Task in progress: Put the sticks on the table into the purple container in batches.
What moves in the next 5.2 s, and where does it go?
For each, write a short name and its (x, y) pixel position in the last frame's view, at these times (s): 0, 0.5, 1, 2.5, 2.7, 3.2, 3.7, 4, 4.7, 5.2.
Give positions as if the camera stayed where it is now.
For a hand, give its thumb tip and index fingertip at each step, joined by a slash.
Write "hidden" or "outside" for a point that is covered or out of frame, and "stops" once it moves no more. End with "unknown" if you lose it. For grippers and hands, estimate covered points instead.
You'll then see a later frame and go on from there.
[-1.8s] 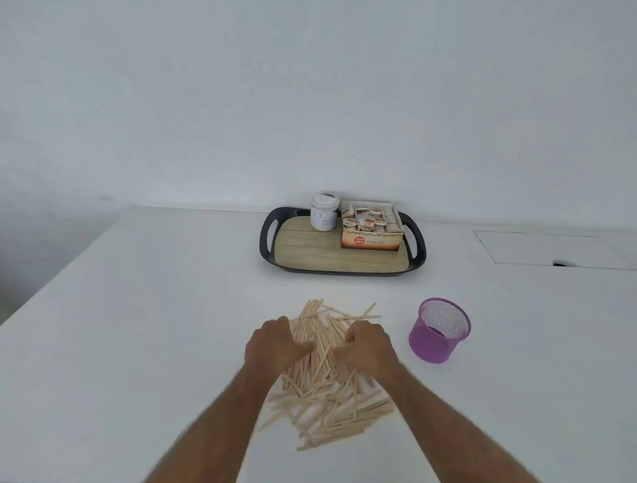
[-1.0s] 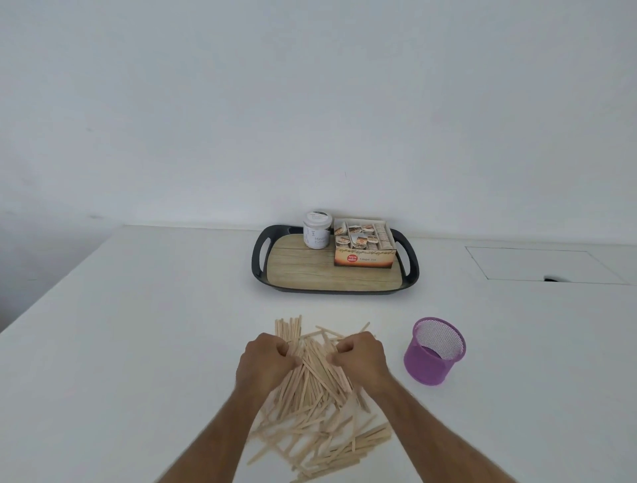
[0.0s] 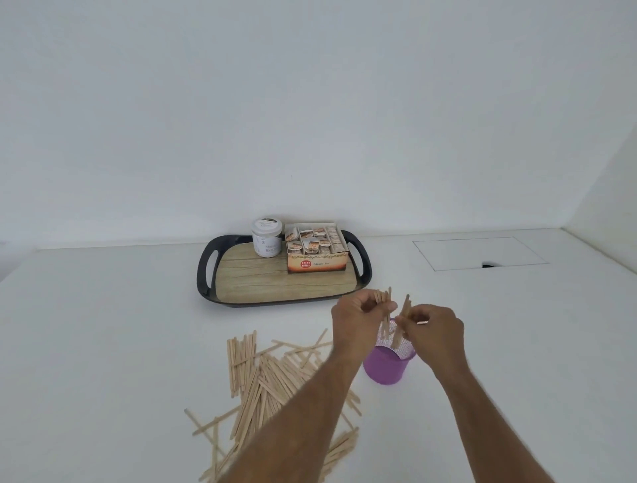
bunch of wooden sticks: (386, 312) (390, 341) (389, 340) hidden hidden hidden hidden hidden hidden hidden
bunch of wooden sticks: (402, 321) (400, 341) (397, 340) hidden hidden hidden hidden hidden hidden hidden
bunch of wooden sticks: hidden hidden hidden (262, 357) (282, 343) (370, 310) (404, 309) (404, 333) hidden hidden
bunch of wooden sticks: hidden hidden hidden (343, 319) (387, 312) (394, 339) (403, 347) hidden hidden hidden
left hand: (394, 306)/(391, 308) (395, 332)/(387, 318) (310, 352)/(304, 340) (270, 369)/(262, 363) (296, 347)/(287, 341) (379, 311)/(371, 306) (411, 306)/(405, 300) (411, 331)/(405, 323) (313, 338)/(305, 327) (275, 399)/(248, 375)
right hand: (397, 318)/(398, 323) (411, 335)/(412, 321) (308, 374)/(314, 358) (339, 319)/(347, 318) (379, 311)/(386, 312) (407, 343)/(406, 335) (418, 332)/(416, 332) (424, 331)/(420, 330) (315, 358)/(315, 342) (286, 388)/(298, 381)

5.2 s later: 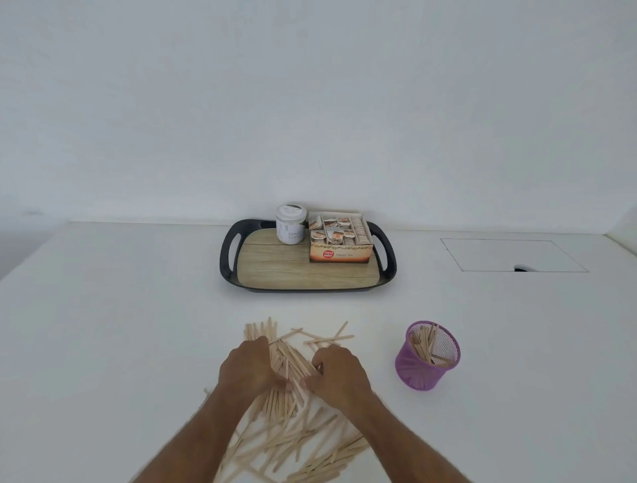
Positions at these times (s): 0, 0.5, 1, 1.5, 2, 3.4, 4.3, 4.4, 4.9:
bunch of wooden sticks: (274, 367) (271, 362) (283, 338) (379, 299) (434, 305) hidden hidden hidden hidden
bunch of wooden sticks: (307, 370) (311, 367) (392, 311) (456, 316) (446, 344) hidden hidden hidden hidden
bunch of wooden sticks: hidden hidden hidden hidden hidden (278, 360) (274, 347) (275, 341) (321, 304)
bunch of wooden sticks: hidden hidden hidden hidden hidden (330, 370) (332, 354) (332, 345) (372, 301)
left hand: (293, 388)/(267, 361) (282, 379)/(269, 367) (293, 349)/(283, 341) (392, 294)/(383, 288) (445, 318)/(439, 309) (313, 367)/(271, 342) (281, 351)/(272, 353) (280, 342)/(275, 345) (329, 299)/(329, 297)
right hand: (304, 378)/(316, 372) (313, 368)/(314, 367) (386, 314)/(389, 317) (448, 327)/(450, 328) (447, 344)/(446, 341) (317, 386)/(343, 357) (335, 355)/(340, 365) (332, 350)/(336, 360) (377, 314)/(375, 312)

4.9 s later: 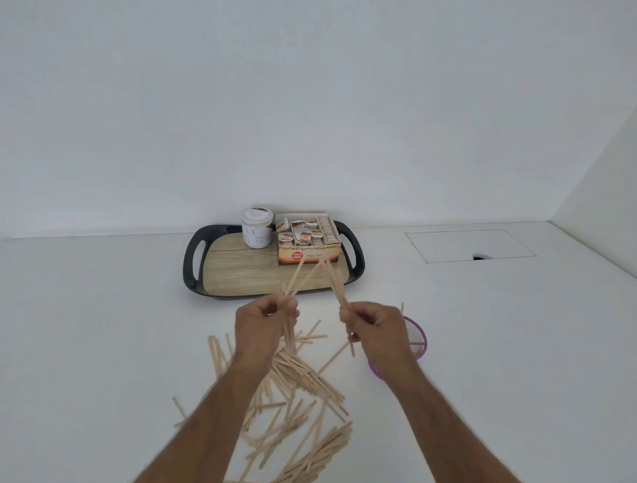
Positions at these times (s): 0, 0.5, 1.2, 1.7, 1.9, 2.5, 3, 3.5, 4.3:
bunch of wooden sticks: (290, 307) (388, 294) (401, 321) (404, 327) hidden hidden hidden hidden hidden
bunch of wooden sticks: (340, 300) (409, 294) (416, 315) (421, 297) (422, 307) hidden hidden hidden hidden
bunch of wooden sticks: hidden hidden hidden hidden hidden hidden hidden (247, 360) (249, 344)
bunch of wooden sticks: hidden hidden hidden hidden hidden hidden hidden (300, 364) (343, 307)
left hand: (298, 301)/(298, 299) (395, 289)/(396, 281) (407, 313)/(407, 309) (411, 317)/(412, 305) (405, 316)/(404, 294) (316, 309)/(318, 299) (269, 351)/(226, 341) (261, 367)/(243, 352) (246, 352)/(252, 349)
right hand: (346, 312)/(343, 310) (408, 309)/(408, 303) (412, 322)/(412, 310) (416, 296)/(415, 299) (414, 309)/(416, 310) (407, 313)/(408, 300) (296, 372)/(310, 351) (305, 364)/(306, 372) (338, 309)/(341, 309)

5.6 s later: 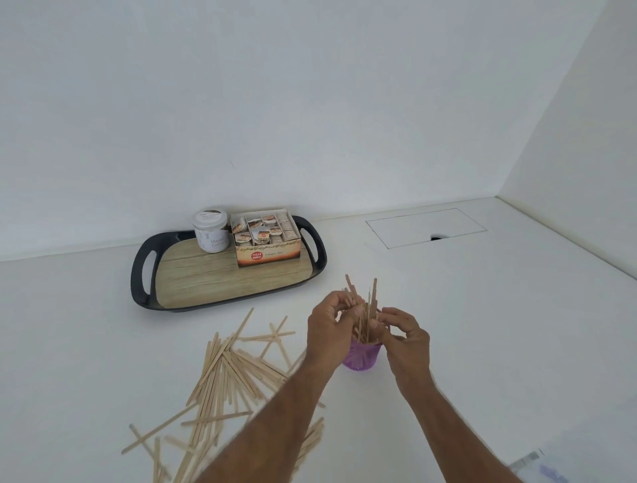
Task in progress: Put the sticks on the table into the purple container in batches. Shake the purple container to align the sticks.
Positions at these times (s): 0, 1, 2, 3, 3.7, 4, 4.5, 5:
purple mesh container: (362, 347) (351, 337) (361, 317) (368, 318) (359, 325) (365, 324) stops
left hand: (357, 308)/(361, 302) (275, 303)/(253, 273) (160, 372)/(132, 349) stops
right hand: (371, 326)/(376, 316) (335, 354)/(363, 318) (337, 339)/(371, 307) (341, 344)/(369, 315) (342, 345)/(373, 315) (346, 342)/(376, 317) (361, 321)/(404, 300) (289, 303)/(328, 289)

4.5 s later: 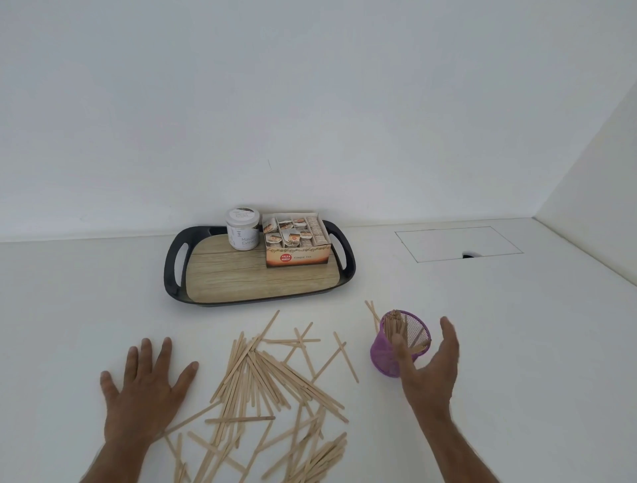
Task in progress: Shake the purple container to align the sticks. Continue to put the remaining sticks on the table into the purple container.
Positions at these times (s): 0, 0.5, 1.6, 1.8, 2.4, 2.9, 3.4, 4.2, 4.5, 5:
bunch of wooden sticks: hidden hidden hidden hidden hidden hidden hidden (246, 363) (247, 359) (245, 347)
bunch of wooden sticks: hidden hidden hidden hidden hidden hidden hidden (275, 364) (271, 360) (289, 346)
left hand: (188, 366)/(161, 338) (187, 365)/(161, 338) (187, 366)/(171, 341) (187, 369)/(174, 344) (185, 371)/(175, 343) (178, 366)/(176, 343) (182, 363)/(178, 345) (253, 357)/(235, 365) (245, 369)/(233, 370) (244, 349)/(243, 351)
right hand: (394, 338)/(439, 320) (318, 310)/(357, 299) (275, 436)/(275, 354) outside/(222, 478) outside/(208, 429) outside/(166, 466) (206, 479)/(198, 402) (277, 368)/(285, 365) (290, 371)/(290, 372) (289, 353)/(291, 353)

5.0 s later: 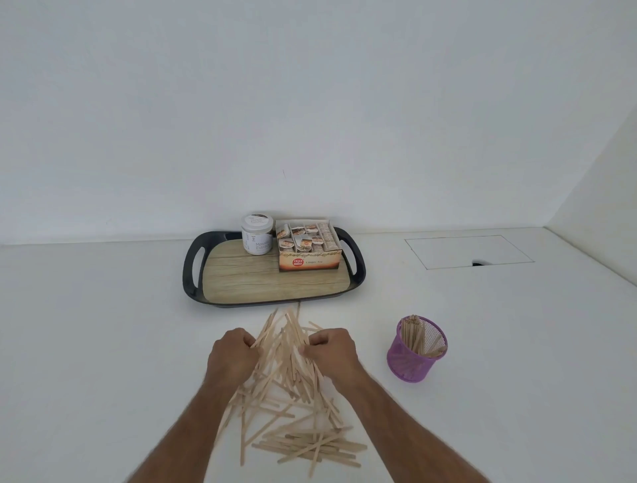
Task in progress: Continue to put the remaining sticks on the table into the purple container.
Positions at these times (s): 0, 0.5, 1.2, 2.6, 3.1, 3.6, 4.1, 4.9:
bunch of wooden sticks: (259, 347) (300, 314) (423, 277) hidden hidden hidden hidden hidden
bunch of wooden sticks: (302, 347) (356, 305) (453, 282) hidden hidden hidden hidden hidden
bunch of wooden sticks: hidden hidden hidden hidden hidden (269, 349) (269, 345) (268, 333)
bunch of wooden sticks: hidden hidden hidden hidden (297, 366) (291, 357) (292, 354) (321, 334)
left hand: (258, 349)/(257, 350) (306, 314)/(308, 306) (422, 287)/(430, 275) (339, 316)/(331, 310) (308, 354)/(262, 339) (276, 351)/(264, 352) (260, 353)/(262, 350) (271, 336)/(272, 333)
right hand: (301, 353)/(303, 353) (357, 302)/(358, 299) (449, 290)/(450, 286) (407, 307)/(411, 293) (281, 397)/(317, 356) (299, 371)/(300, 361) (316, 368)/(306, 361) (327, 338)/(324, 336)

